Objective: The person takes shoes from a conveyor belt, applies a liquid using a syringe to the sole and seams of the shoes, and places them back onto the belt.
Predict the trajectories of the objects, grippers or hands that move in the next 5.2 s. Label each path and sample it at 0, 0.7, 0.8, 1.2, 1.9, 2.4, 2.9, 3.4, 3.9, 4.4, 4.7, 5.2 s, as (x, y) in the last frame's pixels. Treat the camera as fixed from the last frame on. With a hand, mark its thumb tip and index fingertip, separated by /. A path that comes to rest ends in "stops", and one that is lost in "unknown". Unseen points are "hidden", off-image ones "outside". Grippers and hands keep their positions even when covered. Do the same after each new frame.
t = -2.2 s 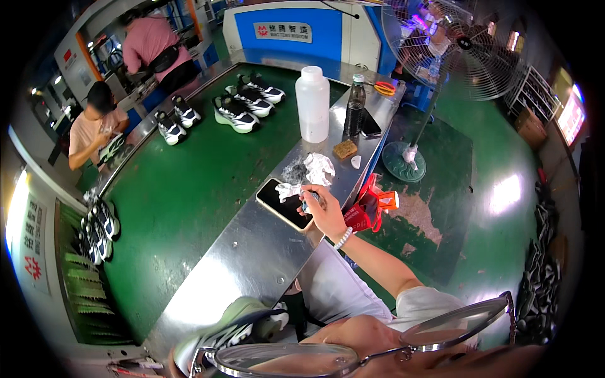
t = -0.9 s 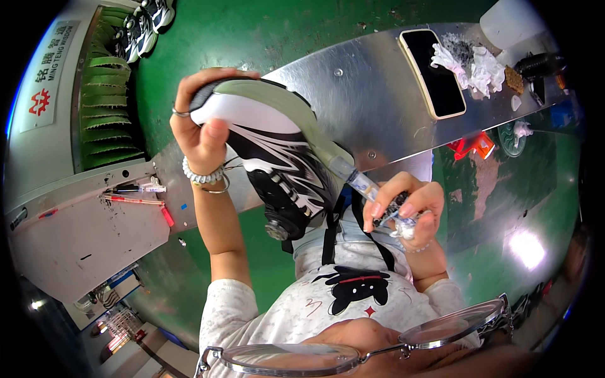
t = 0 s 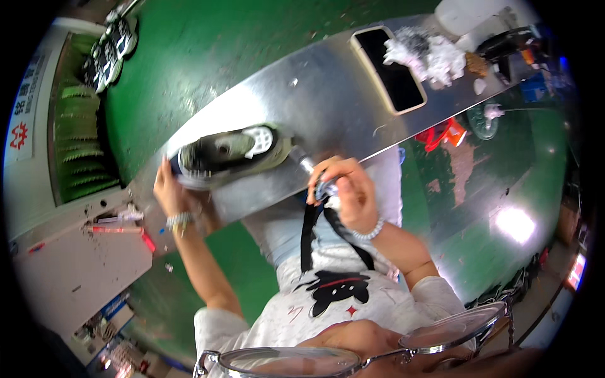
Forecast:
clear syringe with needle: (313, 171) (312, 199) (313, 204) (347, 229) (382, 202) (368, 200) (406, 179) (340, 127) (311, 116) stops
black and white sneaker with green sole: (227, 156) (269, 190) (267, 190) (273, 185) (290, 153) (278, 118) (183, 88) (113, 48) stops
black and white sneaker with green sole: outside outside outside outside outside outside outside outside outside outside outside (228, 228)
left hand: (164, 159)/(174, 158) (281, 257)/(281, 227) (283, 257)/(285, 225) (312, 242)/(319, 204) (351, 162)/(345, 118) (326, 120)/(339, 122) (185, 92)/(193, 89) (119, 109)/(119, 108) outside outside outside (250, 283)/(245, 246)
right hand: (338, 180)/(325, 178) (341, 204)/(331, 197) (343, 212)/(333, 204) (388, 251)/(373, 238) (425, 257)/(398, 234) (392, 259)/(377, 232) (430, 220)/(422, 192) (340, 161)/(332, 143) outside outside outside (346, 103)/(325, 68)

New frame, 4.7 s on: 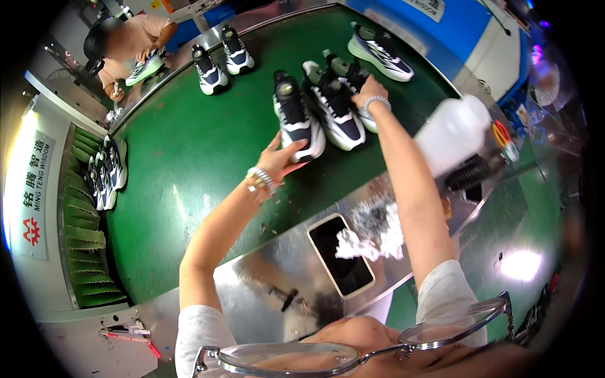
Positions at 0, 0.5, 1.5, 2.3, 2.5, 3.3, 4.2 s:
clear syringe with needle: (284, 298) (284, 298) (340, 358) (319, 372) (318, 366) (320, 348) (305, 357)
black and white sneaker with green sole: (298, 118) (223, 365) outside outside outside (246, 322) (260, 359)
black and white sneaker with green sole: (334, 106) (309, 242) stops
black and white sneaker with green sole: (354, 87) (357, 208) stops
left hand: (301, 142)/(289, 135) outside/(236, 371) (250, 368)/(236, 347) (248, 365)/(236, 338) (225, 352)/(212, 318) (181, 303)/(189, 294) outside/(278, 358)
right hand: (354, 98)/(368, 78) (303, 298)/(285, 277) outside/(357, 374) outside (350, 373)/(339, 373) (346, 353)/(340, 353) (327, 362)/(325, 360)

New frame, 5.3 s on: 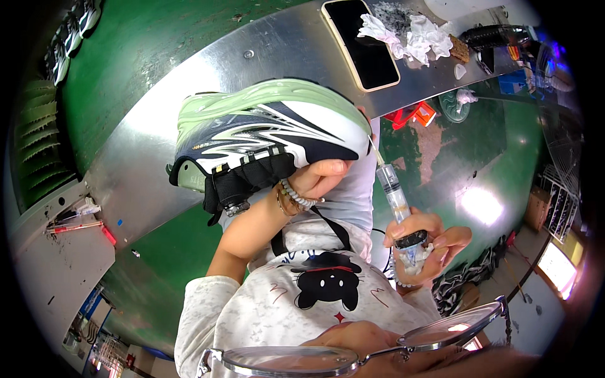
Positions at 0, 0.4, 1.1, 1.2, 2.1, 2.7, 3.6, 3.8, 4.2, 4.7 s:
clear syringe with needle: (396, 200) (391, 193) (369, 205) (384, 198) (412, 70) (405, 56) (415, 57) (409, 64) (330, 227) (297, 199)
black and white sneaker with green sole: (269, 137) (267, 103) (267, 99) (254, 98) (81, 21) stops
black and white sneaker with green sole: outside outside outside outside outside hidden (190, 196) (185, 217) (207, 227) (205, 193)
left hand: (342, 169)/(350, 106) (345, 122)/(353, 104) (336, 115)/(348, 110) (321, 112)/(331, 107) (145, 13)/(159, 13) outside (122, 201)/(116, 184) (119, 188)/(106, 148) (201, 208)/(174, 145) (178, 190)/(146, 123)
right hand: (427, 244)/(439, 236) (422, 252)/(429, 236) (375, 257)/(392, 247) (386, 257)/(402, 243) (422, 83)/(423, 63) (412, 57)/(418, 47) (438, 61)/(422, 53) (442, 71)/(425, 56) (475, 286)/(424, 259) (426, 260)/(384, 227)

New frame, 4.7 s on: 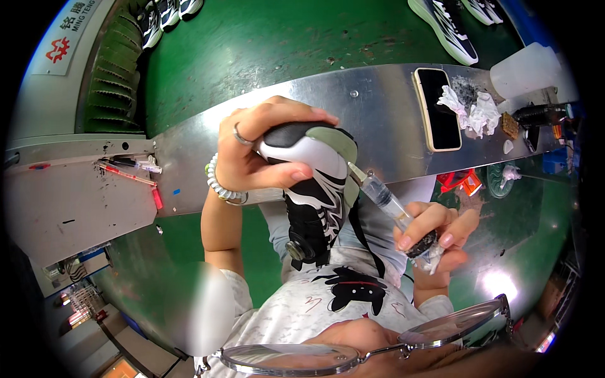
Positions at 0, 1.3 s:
clear syringe with needle: (391, 207) (356, 191)
black and white sneaker with green sole: (314, 187) (273, 161)
left hand: (317, 172)/(315, 116) (205, 157)/(202, 158)
right hand: (465, 264)/(443, 236) (381, 198)/(381, 196)

